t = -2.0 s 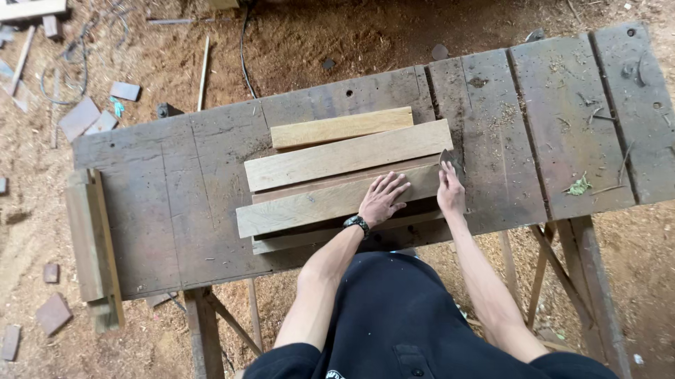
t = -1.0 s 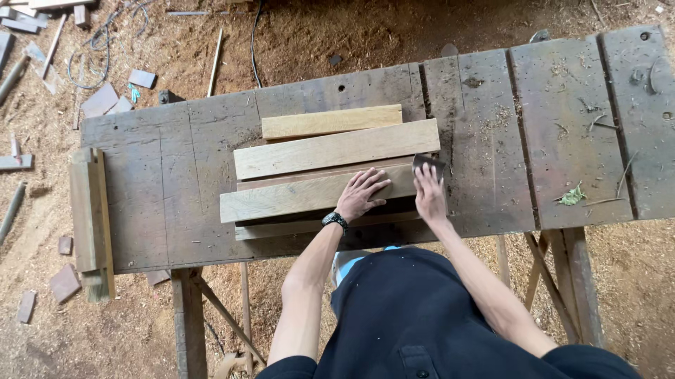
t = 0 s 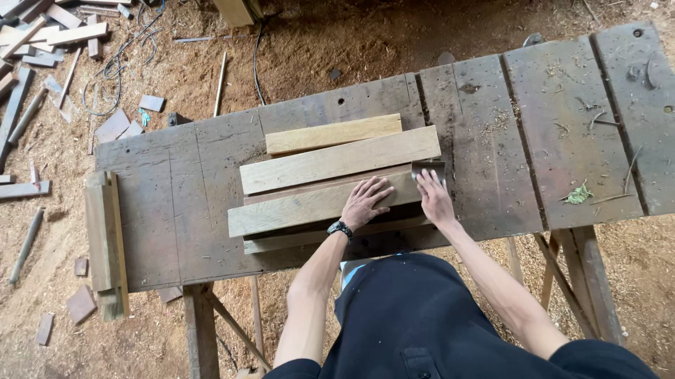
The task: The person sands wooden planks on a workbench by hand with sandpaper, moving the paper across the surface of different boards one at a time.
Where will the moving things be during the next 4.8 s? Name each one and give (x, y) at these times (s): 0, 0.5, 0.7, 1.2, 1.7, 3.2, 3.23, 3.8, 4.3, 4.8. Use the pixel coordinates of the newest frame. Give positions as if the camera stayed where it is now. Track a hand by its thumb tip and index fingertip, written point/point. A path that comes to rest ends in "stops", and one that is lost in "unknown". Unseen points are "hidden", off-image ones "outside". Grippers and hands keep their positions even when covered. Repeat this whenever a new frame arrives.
dark brown sandpaper piece: (428, 171) (432, 166) (429, 157) (421, 161) (418, 168) (427, 170) (428, 170) (421, 172) (408, 174) (421, 175)
left hand: (389, 210)/(392, 185) (389, 210)/(394, 185) (389, 211)/(394, 187) (387, 210)/(391, 186) (387, 212)/(392, 188) (369, 218)/(370, 198) (369, 218)/(369, 198) (368, 216)/(366, 196) (369, 217)/(366, 196) (359, 211)/(354, 191)
right hand: (420, 184)/(419, 173) (426, 178)/(425, 168) (424, 162)/(425, 156) (414, 167)/(414, 162) (414, 176)/(414, 167) (414, 177)/(416, 168) (412, 177)/(414, 168) (406, 175)/(410, 171) (393, 180)/(397, 174) (406, 178)/(411, 173)

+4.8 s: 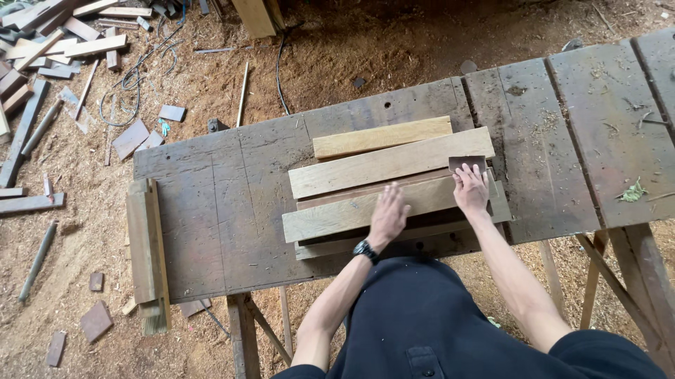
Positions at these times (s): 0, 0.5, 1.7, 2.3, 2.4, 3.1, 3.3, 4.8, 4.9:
dark brown sandpaper piece: (467, 166) (413, 171) (426, 169) (401, 175) (381, 180) (432, 167) (407, 173) (375, 181) (373, 182)
left hand: (406, 206)/(399, 186) (375, 210)/(366, 193) (375, 212)/(365, 194) (375, 211)/(364, 192) stops
right hand: (453, 170)/(455, 165) (407, 184)/(405, 176) (417, 179)/(418, 174) (398, 189)/(393, 180) (382, 195)/(377, 186) (420, 178)/(417, 173) (401, 183)/(402, 180) (379, 198)/(374, 188) (377, 199)/(373, 190)

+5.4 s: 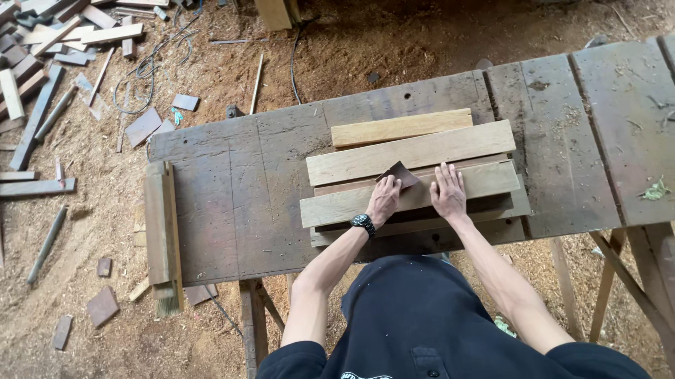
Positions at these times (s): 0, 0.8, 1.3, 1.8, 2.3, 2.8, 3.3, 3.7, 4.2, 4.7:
dark brown sandpaper piece: (398, 177) (398, 175) (386, 176) (383, 179) (360, 185) (359, 187) (342, 191) (324, 194) (312, 196) (329, 190)
left hand: (397, 191)/(401, 179) (400, 192)/(404, 176) (388, 191)/(390, 175) (384, 196)/(387, 179) (368, 195)/(366, 180) (365, 195)/(364, 183) (348, 200)/(346, 186) (333, 200)/(330, 191) (323, 199)/(319, 189) (334, 199)/(333, 187)

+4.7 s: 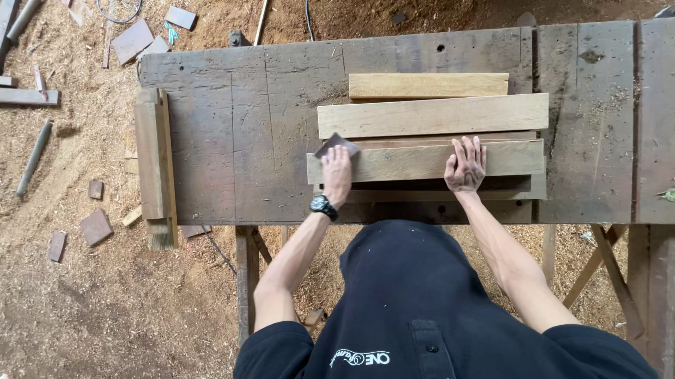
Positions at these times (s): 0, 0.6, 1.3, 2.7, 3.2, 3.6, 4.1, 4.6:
dark brown sandpaper piece: (336, 148) (357, 151) (346, 154) (327, 154) (313, 153) (326, 151) (320, 148) (317, 149)
left hand: (340, 159)/(341, 146) (352, 166)/(360, 151) (336, 171)/(349, 154) (326, 166)/(332, 153) (315, 166)/(316, 150) (327, 162)/(329, 149) (320, 164)/(324, 148) (317, 165)/(316, 150)

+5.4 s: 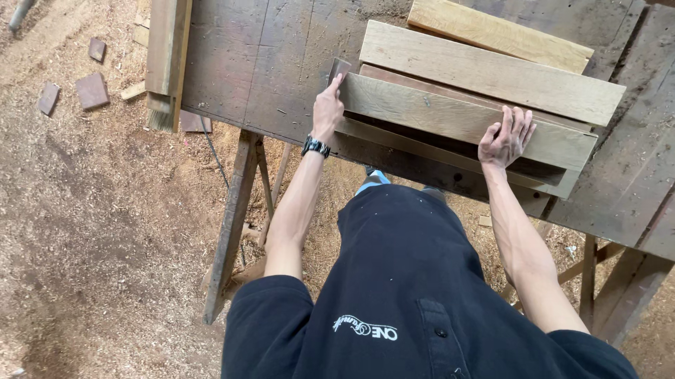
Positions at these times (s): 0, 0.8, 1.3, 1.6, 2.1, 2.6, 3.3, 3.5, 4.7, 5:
dark brown sandpaper piece: (339, 74) (342, 71) (345, 71) (342, 84) (339, 88) (339, 86) (338, 79) (335, 91) (332, 84) (330, 97)
left hand: (336, 94)/(339, 77) (337, 90)/(342, 73) (339, 89)/(343, 70) (335, 108)/(343, 82) (336, 113)/(340, 88) (337, 111)/(337, 84) (340, 107)/(337, 78) (333, 116)/(336, 91) (335, 110)/(333, 84) (331, 124)/(330, 97)
right hand: (498, 124)/(506, 107) (498, 129)/(505, 113) (498, 130)/(505, 113) (497, 130)/(504, 113) (494, 132)/(501, 116) (495, 133)/(504, 116) (496, 132)/(504, 115) (491, 128)/(506, 108) (372, 127)/(383, 95) (371, 126)/(384, 95)

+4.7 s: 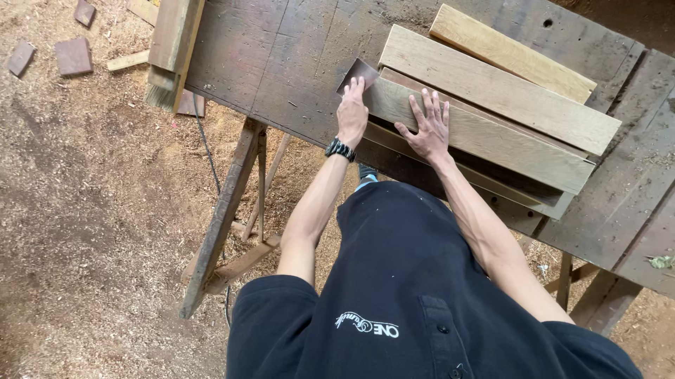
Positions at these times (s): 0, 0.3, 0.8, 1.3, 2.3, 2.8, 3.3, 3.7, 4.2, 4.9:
dark brown sandpaper piece: (358, 78) (355, 90) (358, 90) (366, 86) (361, 83) (360, 90) (355, 91) (356, 92) (357, 94) (366, 70)
left hand: (357, 104)/(358, 77) (352, 118)/(355, 90) (352, 111)/(359, 90) (360, 107)/(369, 83) (356, 102)/(361, 78) (356, 118)/(358, 89) (353, 117)/(353, 88) (355, 120)/(355, 92) (352, 121)/(357, 93) (364, 89)/(366, 70)

